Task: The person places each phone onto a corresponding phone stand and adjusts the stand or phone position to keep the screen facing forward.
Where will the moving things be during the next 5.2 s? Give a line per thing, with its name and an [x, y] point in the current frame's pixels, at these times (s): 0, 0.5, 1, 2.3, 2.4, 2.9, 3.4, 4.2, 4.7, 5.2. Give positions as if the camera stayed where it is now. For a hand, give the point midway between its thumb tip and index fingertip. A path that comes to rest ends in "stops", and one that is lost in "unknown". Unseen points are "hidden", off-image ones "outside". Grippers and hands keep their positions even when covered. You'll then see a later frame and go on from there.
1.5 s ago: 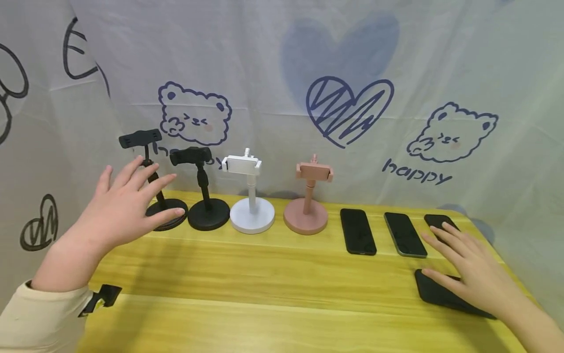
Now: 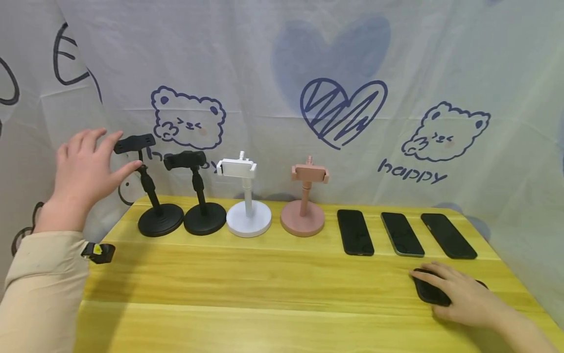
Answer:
black smartphone: [443, 289] [444, 290] [445, 290] [443, 284] [442, 283] [434, 279] [428, 274] [423, 267] [414, 262] [406, 256]
tall black phone stand: [148, 184] [148, 184] [148, 184] [147, 185] [147, 185] [145, 189] [143, 193] stops
left hand: [137, 146] [133, 147] [133, 147] [128, 148] [127, 148] [124, 154] [121, 158] stops
right hand: [409, 285] [409, 284] [411, 286] [408, 280] [407, 278] [399, 271] [394, 265] [388, 258] [379, 251] [371, 249]

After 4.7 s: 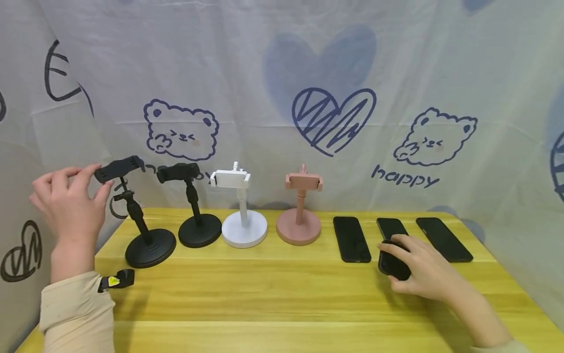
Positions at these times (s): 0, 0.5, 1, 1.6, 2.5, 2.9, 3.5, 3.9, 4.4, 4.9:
black smartphone: [409, 268] [400, 263] [387, 259] [371, 255] [337, 255] [324, 254] [310, 251] [302, 248] [293, 244] [283, 242]
right hand: [376, 257] [367, 255] [355, 253] [339, 251] [307, 251] [296, 251] [282, 248] [275, 247] [266, 243] [256, 240]

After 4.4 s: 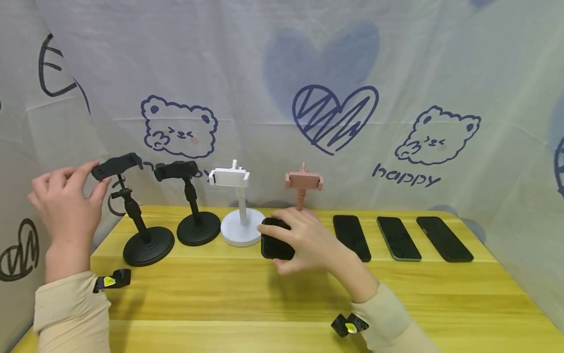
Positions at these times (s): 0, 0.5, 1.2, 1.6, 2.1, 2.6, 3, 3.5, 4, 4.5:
black smartphone: [293, 244] [282, 241] [267, 239] [259, 235] [249, 230] [240, 226] [229, 226] [215, 222] [202, 218] [189, 212]
right hand: [265, 242] [255, 240] [239, 238] [230, 234] [219, 229] [209, 226] [201, 224] [188, 219] [175, 216] [162, 210]

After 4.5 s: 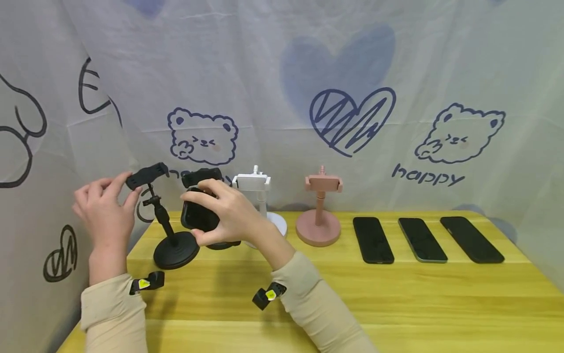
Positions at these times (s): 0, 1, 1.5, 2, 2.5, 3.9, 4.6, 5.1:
black smartphone: [215, 216] [191, 205] [179, 196] [166, 192] [161, 185] [148, 179] stops
right hand: [191, 214] [169, 202] [158, 190] [149, 183] [145, 172] [138, 159] [134, 153] [131, 154]

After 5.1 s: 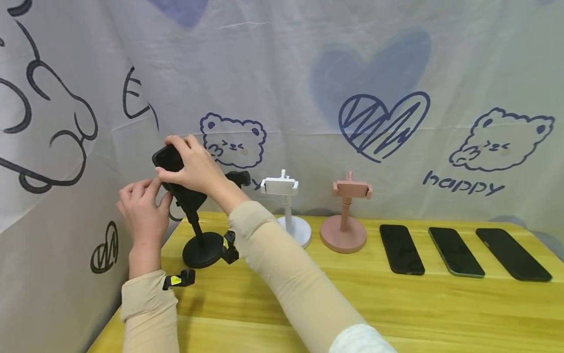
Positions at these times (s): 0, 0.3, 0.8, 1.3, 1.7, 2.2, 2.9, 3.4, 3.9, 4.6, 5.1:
right hand: [167, 157] [168, 156] [170, 159] [170, 158] [172, 155] [174, 155] [174, 154] [177, 152] [177, 155] [178, 158] [189, 165]

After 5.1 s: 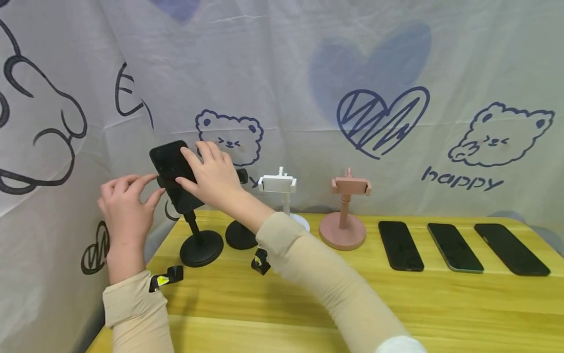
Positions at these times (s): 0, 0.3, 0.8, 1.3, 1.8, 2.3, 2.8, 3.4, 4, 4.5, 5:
left hand: [162, 183] [163, 182] [171, 182] [177, 181] [190, 180] [209, 182] [220, 183] stops
right hand: [185, 165] [194, 170] [201, 186] [217, 198] [239, 208] [265, 218] [290, 224] [316, 228] [343, 227] [366, 212] [381, 209]

